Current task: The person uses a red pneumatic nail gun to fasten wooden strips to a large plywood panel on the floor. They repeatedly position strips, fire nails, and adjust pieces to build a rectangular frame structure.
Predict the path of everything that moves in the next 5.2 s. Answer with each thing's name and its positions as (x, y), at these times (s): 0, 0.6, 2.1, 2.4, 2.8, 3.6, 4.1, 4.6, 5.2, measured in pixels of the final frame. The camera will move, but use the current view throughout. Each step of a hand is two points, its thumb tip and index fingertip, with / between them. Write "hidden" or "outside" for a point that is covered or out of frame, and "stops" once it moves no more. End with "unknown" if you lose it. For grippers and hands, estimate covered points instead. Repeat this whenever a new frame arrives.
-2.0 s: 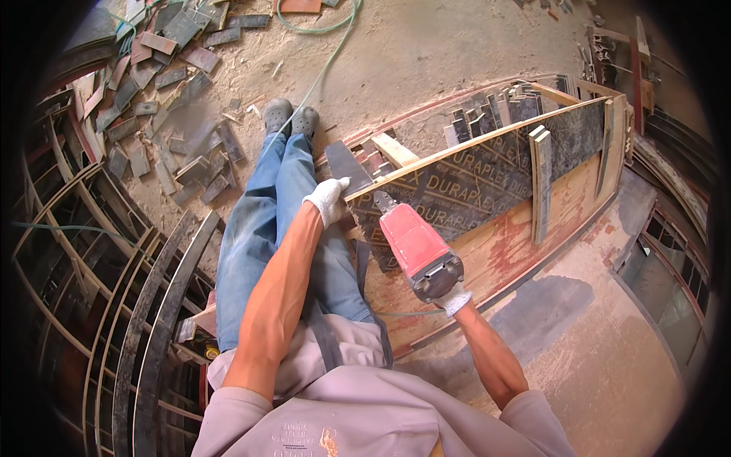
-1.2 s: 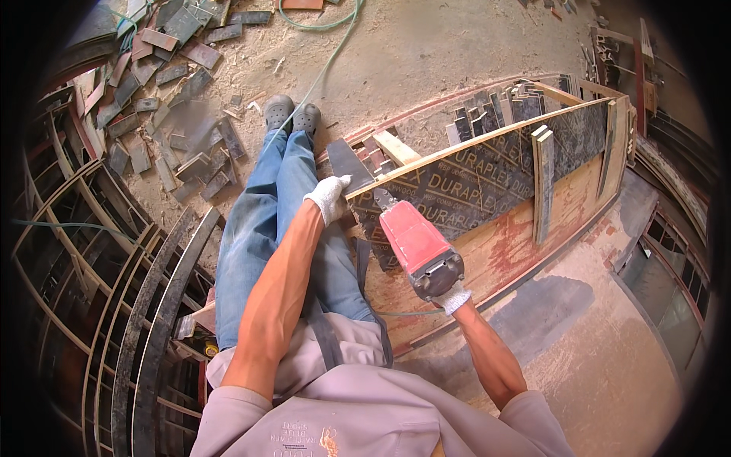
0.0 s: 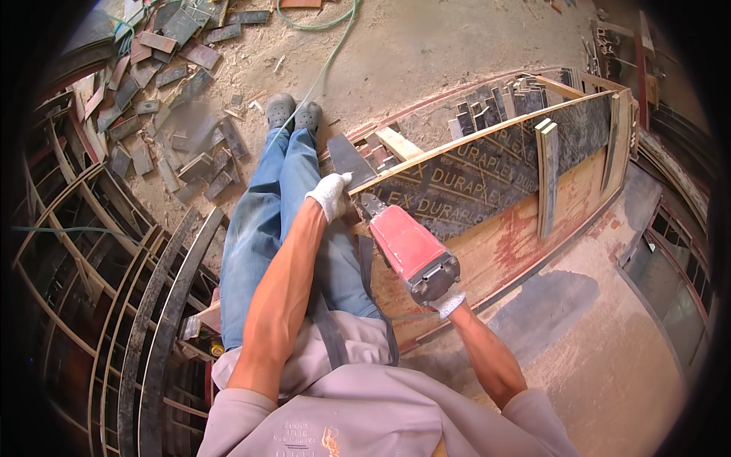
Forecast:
red pneumatic nail gun: (410, 248) (409, 243) (326, 258) (324, 260) (316, 262) (323, 294) (356, 266) (362, 244) (291, 55)
long dark plywood strip: (549, 178) (549, 178) (549, 178) (549, 178) (549, 178) (549, 178) (549, 178) (551, 229) (459, 313)
left hand: (349, 173)/(359, 173) (349, 173)/(359, 173) (335, 183)/(341, 186) (339, 184)/(345, 186) (333, 191)/(339, 185) (323, 209)/(348, 186) (507, 136)/(534, 128) (550, 220)/(538, 201) (459, 311)/(452, 292)
right hand: (404, 276)/(402, 250) (403, 271)/(404, 246) (303, 243)/(296, 249) (298, 245)/(290, 253) (289, 249)/(280, 259) (295, 283)/(280, 296) (349, 261)/(340, 267) (372, 219)/(359, 245) (318, 37)/(301, 31)

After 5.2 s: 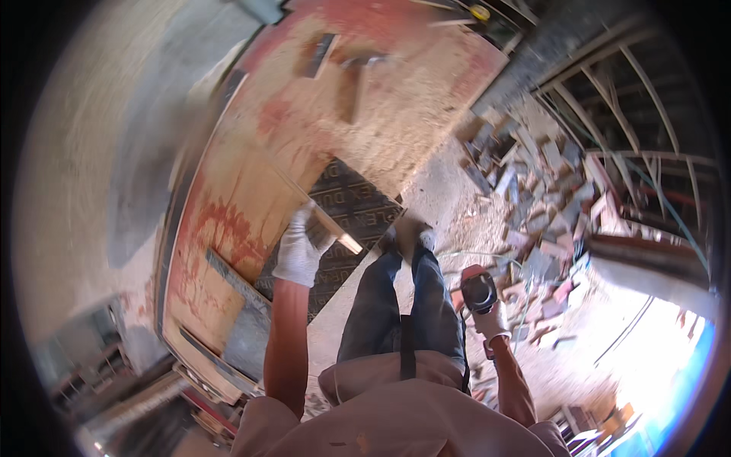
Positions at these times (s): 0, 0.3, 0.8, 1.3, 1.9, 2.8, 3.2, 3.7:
red pneumatic nail gun: (477, 290) (495, 315) (452, 306) (422, 283) (399, 263) (393, 263) (406, 279) (395, 211)
long dark plywood strip: (311, 206) (308, 183) (316, 175) (323, 172) (326, 173) (332, 170) (328, 159) (328, 159)
left hand: (306, 202)/(317, 207) (361, 198)/(337, 213) (363, 215)/(387, 186) (365, 215)/(390, 191) (367, 215)/(389, 191) (369, 214)/(391, 190) (331, 184)/(326, 144) (323, 197)/(316, 186)
right hand: (469, 306)/(476, 303) (479, 326)/(484, 329) (435, 318)/(443, 309) (411, 299)/(426, 285) (395, 278)/(406, 260) (391, 275)/(398, 259) (394, 293)/(404, 283) (375, 237)/(388, 220)

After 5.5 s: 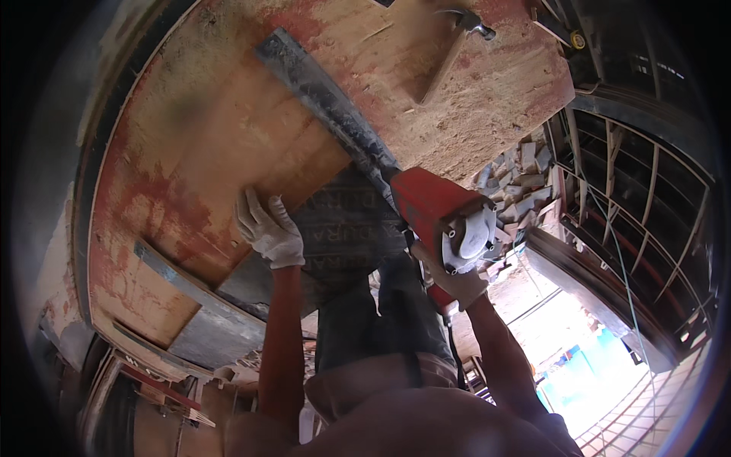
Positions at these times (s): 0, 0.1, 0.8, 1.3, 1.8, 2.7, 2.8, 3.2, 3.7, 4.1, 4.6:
red pneumatic nail gun: (437, 217) (449, 232) (463, 243) (472, 254) (473, 260) (454, 194) (451, 192) (487, 281) (414, 285) (312, 345) (252, 345)
long dark plywood strip: (196, 291) (196, 291) (196, 291) (196, 291) (196, 291) (196, 291) (196, 291) (196, 291) (218, 312) (180, 371) (211, 373)
left hand: (285, 193)/(262, 184) (278, 195)/(250, 186) (277, 190)/(249, 187) (276, 183)/(247, 179) (275, 182)/(247, 178) (279, 186)/(248, 184) (282, 187)/(250, 185) (288, 209)/(250, 201) (274, 349)/(269, 341) (224, 393)/(221, 376) (209, 359)/(198, 366)
right hand: (424, 264)/(428, 231) (431, 272)/(435, 237) (439, 272)/(443, 258) (448, 271)/(454, 255) (450, 289)/(456, 272) (431, 224)/(436, 238) (429, 217)/(430, 232) (472, 310)/(471, 304) (418, 304)/(415, 290) (325, 355)/(323, 351) (269, 360)/(262, 346)

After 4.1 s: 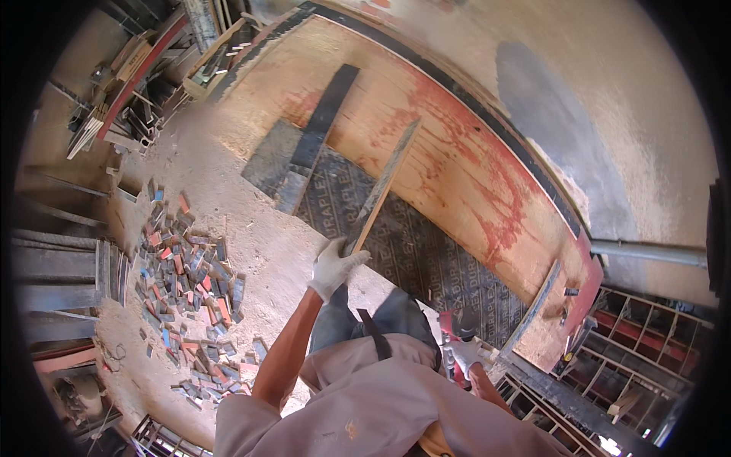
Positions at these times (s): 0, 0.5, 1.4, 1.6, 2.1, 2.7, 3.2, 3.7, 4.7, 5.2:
red pneumatic nail gun: (459, 334) (425, 285) (313, 119) (307, 128) (292, 141) (288, 161) (276, 172) (269, 174) (280, 169) (269, 173)
long dark plywood strip: (384, 189) (275, 208) stops
long dark plywood strip: (319, 135) (324, 127) (189, 191) (224, 214) (259, 211) (255, 208) (260, 200) (268, 198) stops
left hand: (365, 254)/(349, 239) (315, 206)/(284, 179) (223, 218)/(225, 211) (241, 219)/(247, 214) (263, 217)/(267, 210) (256, 210)/(259, 201) (261, 203)/(264, 193) (267, 202)/(269, 191) stops
right hand: (446, 346)/(451, 343) (415, 305)/(423, 294) (306, 121)/(308, 125) (303, 133)/(299, 137) (290, 140)/(289, 141) (285, 150)/(283, 149) (277, 155)/(266, 159) (269, 156)/(259, 163) (279, 160)/(273, 157) (270, 161)/(260, 161)

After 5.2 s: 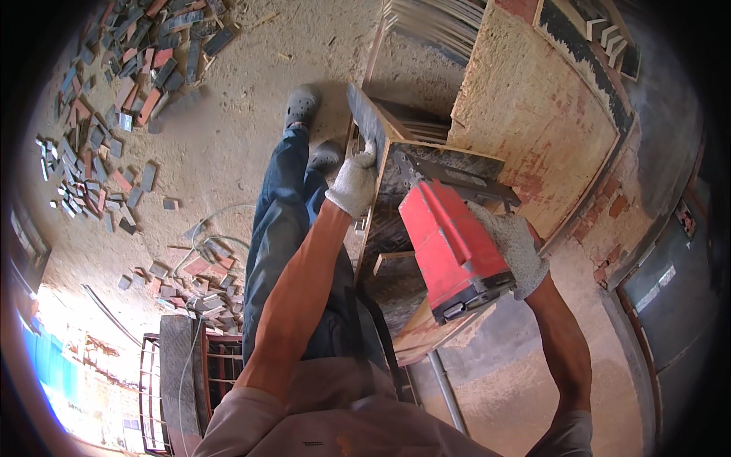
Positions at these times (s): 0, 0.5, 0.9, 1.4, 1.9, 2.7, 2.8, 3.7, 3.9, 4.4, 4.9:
red pneumatic nail gun: (452, 246) (453, 239) (452, 240) (452, 240) (457, 244) (449, 247) (449, 250) (458, 233) (459, 232) (454, 237) (449, 252)
right hand: (472, 240)/(465, 198) (482, 225)/(463, 197) (478, 231)/(464, 201) (471, 226)/(462, 200) (467, 247)/(462, 213) (459, 258)/(458, 218) (455, 258)/(456, 223) (416, 269)/(420, 245) (416, 257)/(419, 254) (411, 266)/(416, 255) (414, 279)/(415, 279)

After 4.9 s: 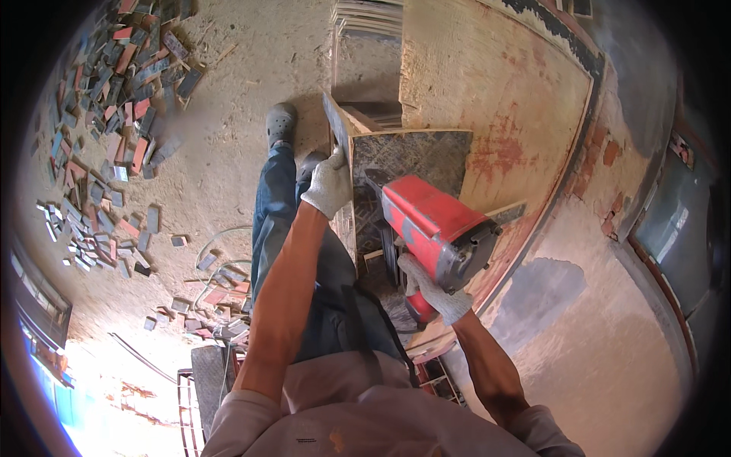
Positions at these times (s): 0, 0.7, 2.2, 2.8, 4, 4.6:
red pneumatic nail gun: (434, 232) (411, 290) (405, 304) stops
long dark plywood strip: (440, 236) (440, 236) (440, 236) (440, 236) (447, 244) (457, 235)
long dark plywood strip: (336, 122) (306, 205) hidden hidden hidden hidden
claw hammer with wooden handle: hidden hidden (393, 361) (436, 342) (429, 206) (490, 259)
left hand: (341, 147)/(360, 143) (341, 216)/(322, 200) (271, 304)/(255, 295) (339, 215)/(319, 199) (366, 219)/(337, 201) (355, 266)/(343, 258)
right hand: (403, 264)/(405, 264) (402, 305)/(428, 299) (399, 356)/(396, 354) (422, 349)/(415, 342) (421, 226)/(429, 226) (484, 264)/(480, 268)

